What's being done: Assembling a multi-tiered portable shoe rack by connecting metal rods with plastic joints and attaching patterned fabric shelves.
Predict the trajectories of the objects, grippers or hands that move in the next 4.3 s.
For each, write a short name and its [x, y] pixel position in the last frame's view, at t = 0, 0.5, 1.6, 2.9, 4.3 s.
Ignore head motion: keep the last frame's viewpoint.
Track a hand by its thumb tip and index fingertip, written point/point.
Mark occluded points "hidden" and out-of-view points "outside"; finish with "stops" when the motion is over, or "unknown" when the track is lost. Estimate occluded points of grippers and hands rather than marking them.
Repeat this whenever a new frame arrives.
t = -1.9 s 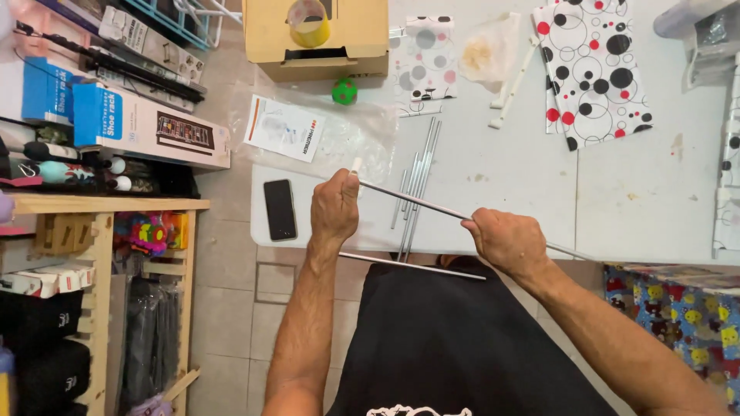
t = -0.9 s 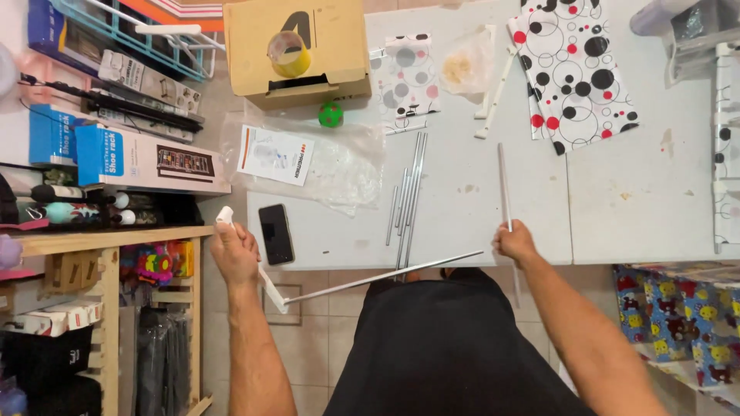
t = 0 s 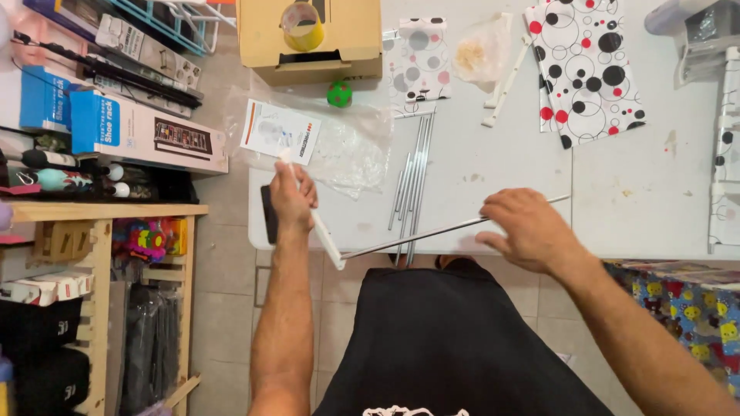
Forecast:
white plastic connector bar: [313, 214] [396, 139] [404, 163] [396, 180] [410, 181]
long metal rod: [457, 228] [462, 237] [438, 253] [444, 250] hidden
left hand: [275, 167]/[303, 183] [369, 198]/[372, 214] [373, 213]/[358, 220] [379, 215]/[369, 208] [427, 223]/[421, 230]
right hand: [483, 233]/[487, 212] [482, 243]/[485, 260] [471, 259]/[496, 285] [476, 251]/[503, 278] [436, 206]/[430, 208]

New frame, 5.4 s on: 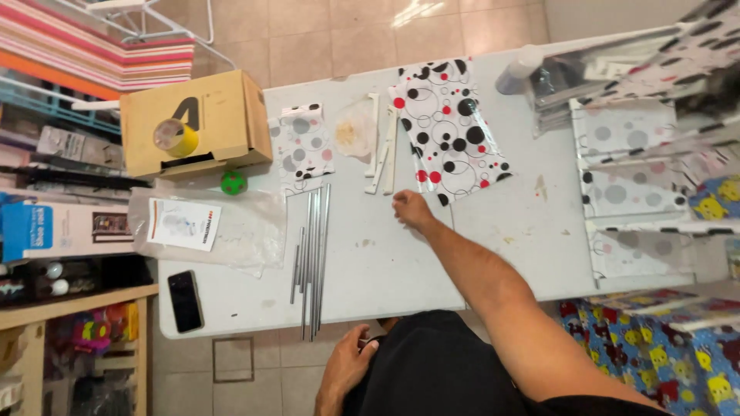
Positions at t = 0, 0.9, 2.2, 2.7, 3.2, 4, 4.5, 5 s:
small circle-patterned fabric panel: hidden outside outside [414, 231] [312, 166] [309, 133] stops
small circle-patterned fabric panel, pale side up: [636, 254] [636, 254] [636, 254] [636, 254] [636, 254] [636, 254] [636, 254] [611, 257]
left hand: [373, 340]/[369, 326] [691, 312]/[692, 294] outside [418, 280]/[402, 258] [287, 193]/[275, 177] [336, 180]/[323, 163] [609, 269]/[606, 239] [695, 219]/[683, 214]
right hand: [396, 204]/[395, 200] outside outside [603, 367]/[590, 334] [490, 358]/[487, 333] [536, 364]/[535, 364] [587, 292]/[588, 290] [613, 269]/[607, 277]

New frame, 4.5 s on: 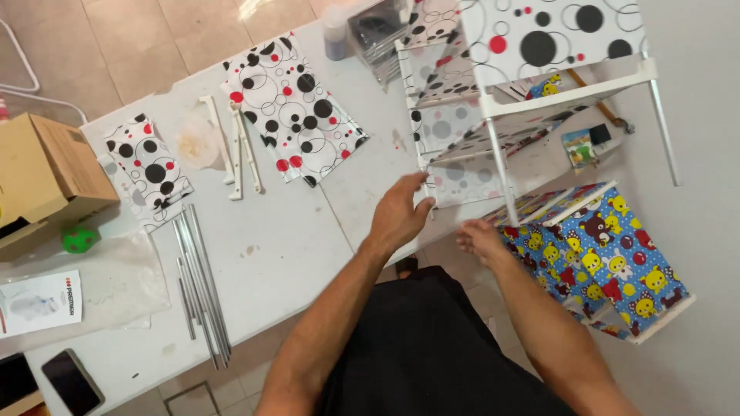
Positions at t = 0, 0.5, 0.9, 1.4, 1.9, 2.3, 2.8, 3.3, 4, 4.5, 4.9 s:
small circle-patterned fabric panel, pale side up: [465, 181] [462, 188] [465, 189] [475, 193] [486, 231] [534, 241] [400, 230] [194, 246] [144, 154] [136, 157] [136, 157]
circle-patterned shoe rack: [520, 75] [520, 75] [521, 83] [506, 85] [498, 84] [497, 93] [468, 95] stops
short metal rod: [502, 171] [502, 171] [520, 159] [509, 149] [502, 161] [502, 184] [491, 178] stops
short metal rod: [665, 133] [665, 133] [692, 129] [696, 106] [682, 115] [665, 146] hidden hidden hidden [646, 144] [646, 144]
short metal rod: hidden hidden hidden hidden [443, 201] [438, 198] [421, 195] stops
left hand: [432, 203]/[424, 176] [485, 133]/[479, 131] [503, 131]/[488, 131] [499, 124]/[489, 127] [492, 131]/[482, 131] [481, 145]/[468, 140] [376, 261]/[371, 244] [175, 260]/[175, 243] [140, 185]/[128, 184] [322, 241]/[326, 230] [437, 215]/[437, 200]
right hand: [461, 225]/[463, 222] [477, 196]/[475, 205] [474, 207]/[472, 213] [475, 201]/[474, 211] [482, 244]/[480, 253] [512, 258]/[519, 242] [408, 240]/[399, 219] [365, 290]/[366, 282] [457, 342]/[461, 345] [495, 266]/[486, 267] [492, 142]/[471, 137]

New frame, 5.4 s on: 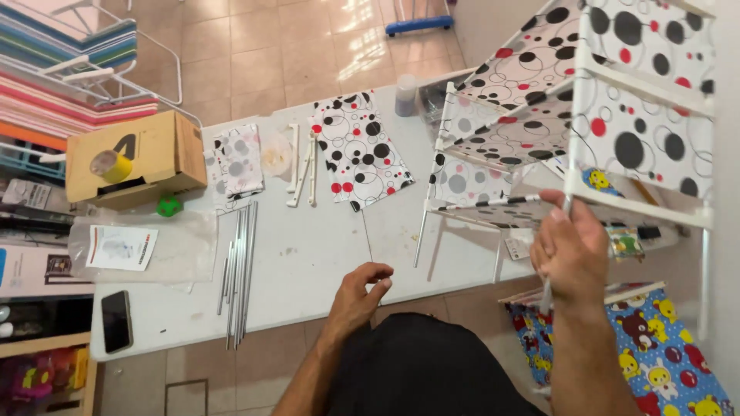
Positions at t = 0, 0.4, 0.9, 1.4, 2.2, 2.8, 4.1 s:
circle-patterned shoe rack: [572, 127] [464, 129] [313, 228] [278, 206] [264, 199] [261, 207] [236, 211]
short metal rod: [556, 254] [519, 301] [428, 298] [429, 262] [442, 143] [399, 132] [551, 86]
short metal rod: [705, 283] [565, 205] [432, 132] [413, 115] [413, 124] [407, 132] [558, 88]
short metal rod: [421, 238] [411, 236] hidden hidden [393, 263] [388, 280] [367, 276]
left hand: [390, 280]/[393, 269] [301, 245]/[298, 226] [308, 273]/[311, 259] [334, 311]/[337, 304] [361, 208]/[352, 208] [374, 136]/[358, 144] [338, 136]/[317, 146]
right hand: [555, 210]/[541, 195] [503, 303]/[502, 285] [411, 309]/[396, 296] [402, 267]/[405, 261] [433, 146]/[442, 150] [377, 137]/[402, 151] [527, 98]/[539, 118]

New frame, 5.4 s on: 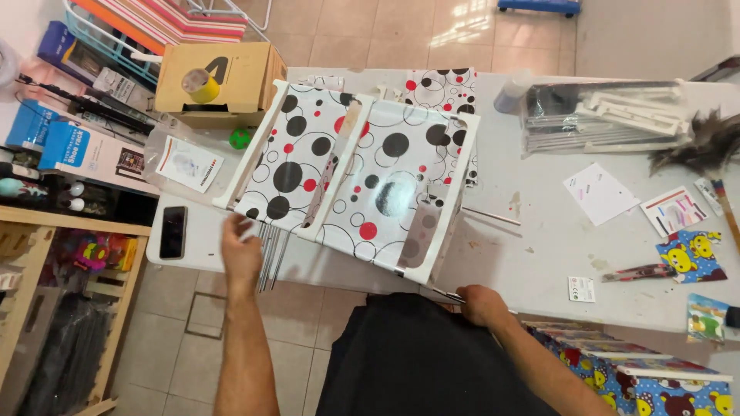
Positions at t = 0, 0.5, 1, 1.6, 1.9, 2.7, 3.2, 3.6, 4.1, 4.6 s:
circle-patterned shoe rack: [349, 176] [405, 189] [387, 184] [378, 171] [380, 173] [384, 169] [385, 167] [383, 165] [383, 166] [372, 172]
short metal rod: [468, 304] [534, 314] [489, 301] [476, 292] [484, 298] [486, 292] [492, 294] [491, 292] [518, 287] [437, 288]
short metal rod: [468, 302] [534, 312] [489, 299] [476, 289] [485, 301] [486, 290] [492, 297] [494, 293] [518, 290] [439, 287]
short metal rod: [449, 295] [506, 316] [469, 295] [456, 289] [455, 290] [463, 287] [464, 284] [464, 287] [468, 280] [440, 281]
left hand: [258, 242]/[240, 210] [294, 163]/[292, 172] [328, 160]/[323, 143] [436, 288]/[428, 279] [430, 286]/[429, 281] [440, 285]/[438, 281] [438, 285]/[438, 279] [440, 280]/[440, 278] [437, 278]/[435, 273] [400, 270]/[419, 253]
right hand: [461, 303]/[459, 298] [517, 312]/[522, 315] [478, 297]/[482, 298] [457, 295]/[468, 300] [459, 297]/[465, 298] [468, 294]/[480, 300] [470, 293]/[476, 294] [462, 285]/[467, 306] [494, 287]/[490, 287] [429, 278]/[427, 272]

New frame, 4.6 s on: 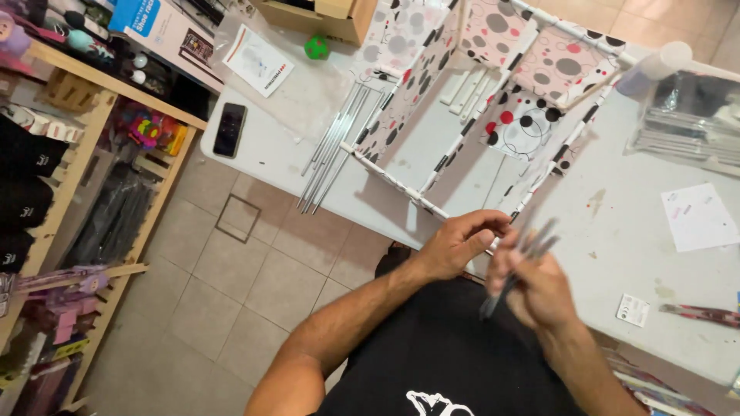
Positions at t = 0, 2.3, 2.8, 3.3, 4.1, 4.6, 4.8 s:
circle-patterned shoe rack: [480, 121] [470, 100] [470, 100] [470, 100] [471, 108] [465, 123] [458, 139]
right hand: [513, 257]/[510, 250] [402, 242]/[406, 225] [405, 240]/[407, 225] [431, 254]/[434, 235] [503, 273]/[514, 253] [555, 293]/[566, 291] [584, 310]/[606, 318]

